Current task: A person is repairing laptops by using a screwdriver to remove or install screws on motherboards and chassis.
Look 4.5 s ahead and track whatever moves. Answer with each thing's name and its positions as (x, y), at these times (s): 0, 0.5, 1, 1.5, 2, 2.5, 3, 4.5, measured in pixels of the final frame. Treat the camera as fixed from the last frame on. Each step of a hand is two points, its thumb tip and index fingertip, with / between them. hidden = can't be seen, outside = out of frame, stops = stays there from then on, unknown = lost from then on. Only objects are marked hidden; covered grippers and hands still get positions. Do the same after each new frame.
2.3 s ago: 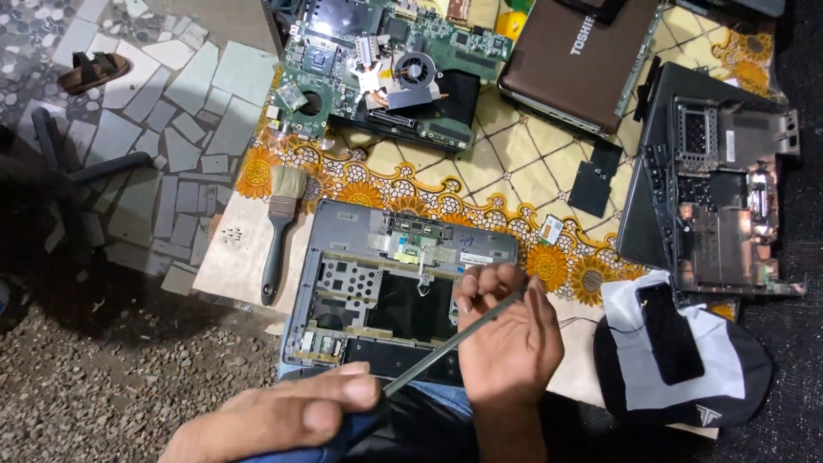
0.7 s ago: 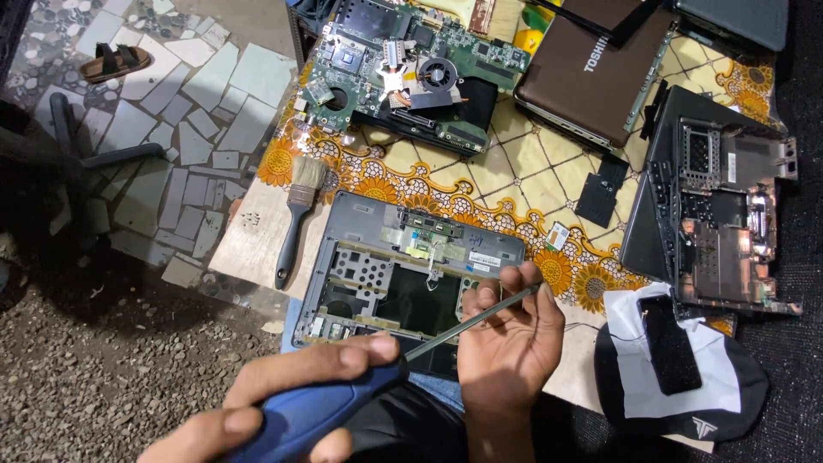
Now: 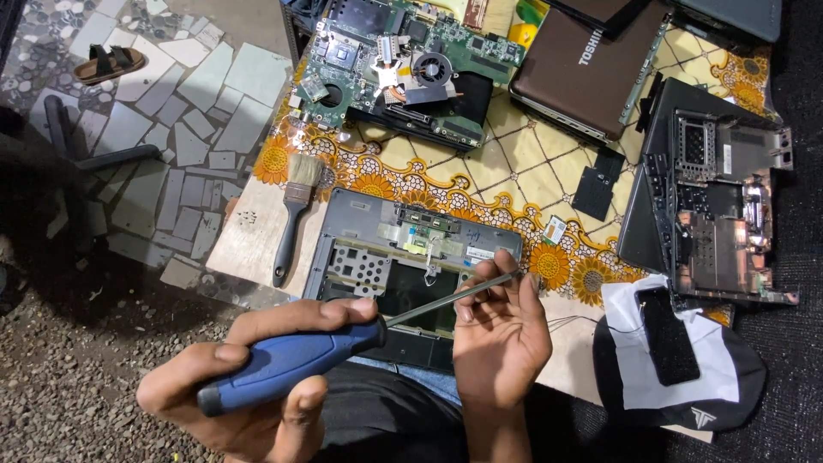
blue-handled screwdriver: (350, 341) (352, 339) (352, 333) (349, 319) (349, 317) (348, 319) (347, 314) (450, 173)
left hand: (304, 380)/(226, 362) (308, 382)/(234, 361) (312, 379)/(241, 354) (312, 354)/(240, 331) (315, 355)/(245, 331) (316, 356)/(247, 332) (316, 350)/(244, 327) (467, 191)/(461, 159)
right hand: (528, 282)/(499, 258) (523, 277)/(513, 273) (514, 274)/(507, 272) (509, 273)/(500, 269) (509, 272)/(498, 270) (508, 272)/(498, 277) (514, 269)/(499, 265) (465, 236)/(475, 225)

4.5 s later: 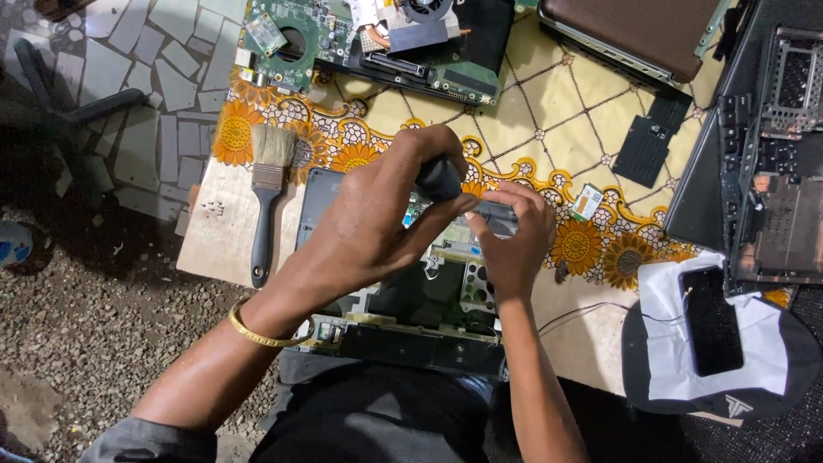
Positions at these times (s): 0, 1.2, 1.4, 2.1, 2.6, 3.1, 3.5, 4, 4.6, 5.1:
blue-handled screwdriver: (440, 179) (448, 172) (447, 165) (458, 178) (441, 164) (485, 197) (565, 218) (438, 185) (406, 180) (486, 197)
left hand: (465, 202)/(454, 159) (479, 196)/(461, 148) (481, 188)/(463, 142) (478, 202)/(477, 152) (470, 185)/(482, 132) (503, 213)/(515, 169) (557, 231)/(592, 190) (467, 194)/(449, 153) (439, 184)/(407, 144) (505, 209)/(503, 157)

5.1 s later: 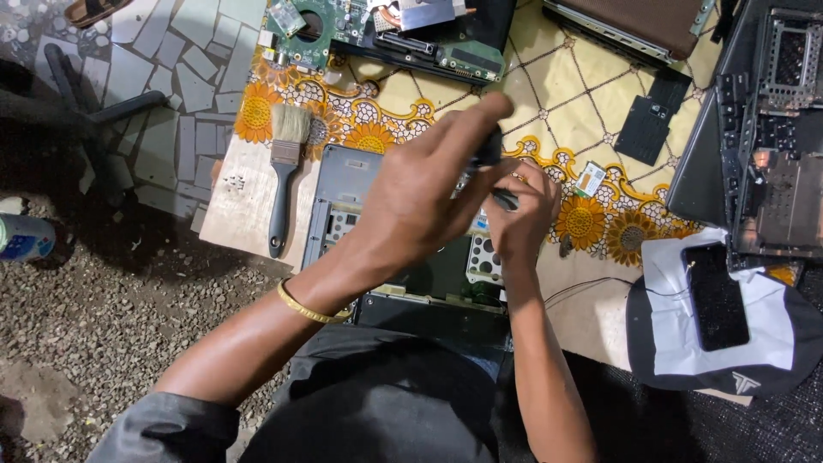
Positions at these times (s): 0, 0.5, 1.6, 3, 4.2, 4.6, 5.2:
blue-handled screwdriver: (487, 149) (534, 147) hidden (547, 153) (545, 137) (244, 157) (237, 319)
left hand: (506, 163)/(502, 108) (529, 164)/(568, 87) (559, 132)/(613, 89) (587, 136)/(618, 87) (558, 166)/(549, 119) (189, 105)/(215, 115) (203, 240)/(240, 257)
right hand: (482, 183)/(489, 184) (509, 196)/(503, 196) (537, 129)/(543, 125) (515, 171)/(527, 157) (545, 125)/(532, 116) (620, 238)/(625, 237) (565, 247)/(578, 236)

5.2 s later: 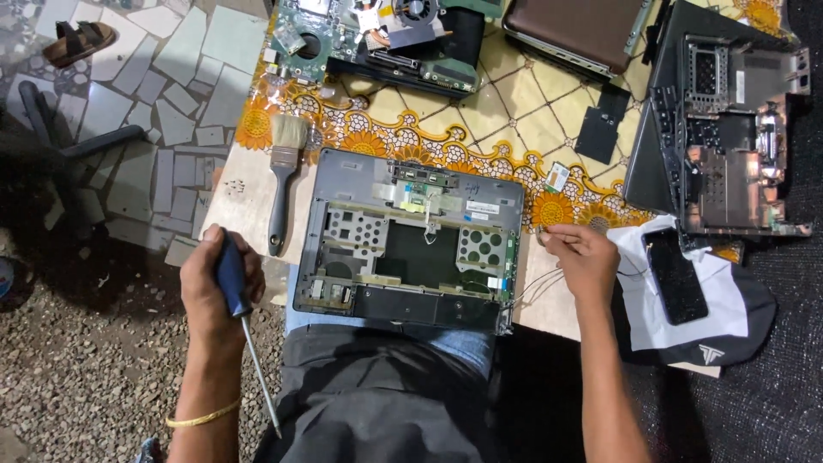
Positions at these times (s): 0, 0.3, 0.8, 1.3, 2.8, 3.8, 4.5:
blue-handled screwdriver: (240, 309) (250, 309) (279, 295) (308, 279) (525, 281) (335, 219) (393, 276)
left hand: (211, 231)/(243, 249) (222, 229)/(254, 248) (265, 211)/(291, 236) (335, 205)/(336, 238) (526, 304)/(521, 259) (258, 211)/(279, 242) (221, 341)/(312, 385)
right hand: (541, 238)/(552, 228) (547, 239)/(552, 231) (552, 238)/(552, 239) (545, 236)/(548, 240) (553, 231)/(550, 234) (551, 237)/(560, 232) (491, 249)/(499, 245)

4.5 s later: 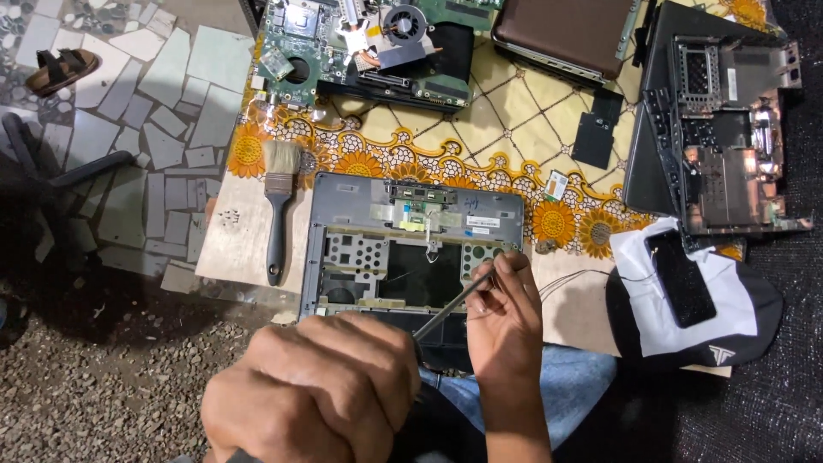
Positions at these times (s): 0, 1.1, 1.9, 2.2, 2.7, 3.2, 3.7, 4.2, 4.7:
blue-handled screwdriver: (414, 340) (401, 320) (378, 333) (374, 320) (374, 180) (444, 126) (440, 125) stops
left hand: outside/(331, 461) (317, 424)/(360, 436) (346, 406)/(354, 419) (332, 390)/(347, 407) (407, 142)/(403, 193) (478, 102)/(469, 146) (476, 106)/(465, 147) (478, 96)/(469, 140) (476, 98)/(467, 141)
right hand: (497, 265)/(506, 261) (454, 273)/(450, 266) (460, 271)/(442, 272) (457, 275)/(438, 273) (463, 232)/(460, 244) (454, 205)/(467, 192) stops

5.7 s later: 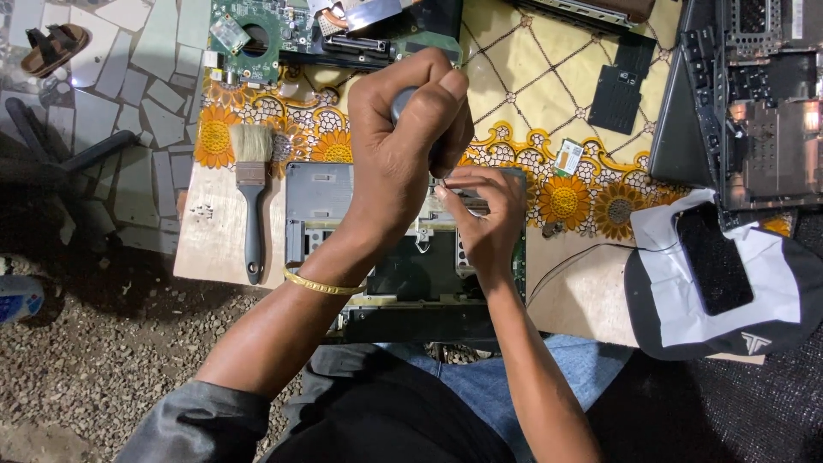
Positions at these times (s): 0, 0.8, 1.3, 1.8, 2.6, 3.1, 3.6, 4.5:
blue-handled screwdriver: (409, 111) (424, 122) (413, 111) (409, 123) (409, 125) (449, 141) (459, 154) (471, 131)
left hand: (460, 80)/(448, 139) (479, 90)/(457, 148) (461, 79)/(448, 138) (455, 93)/(441, 147) (453, 97)/(440, 147) (504, 130)/(468, 125) (487, 159)/(509, 115) (491, 142)/(489, 61)
right hand: (441, 187)/(446, 186) (446, 192)/(449, 192) (440, 188)/(446, 188) (441, 187)/(447, 187) (442, 189)/(448, 187) (457, 188)/(461, 185) (437, 165)/(469, 130) (449, 143)/(458, 119)

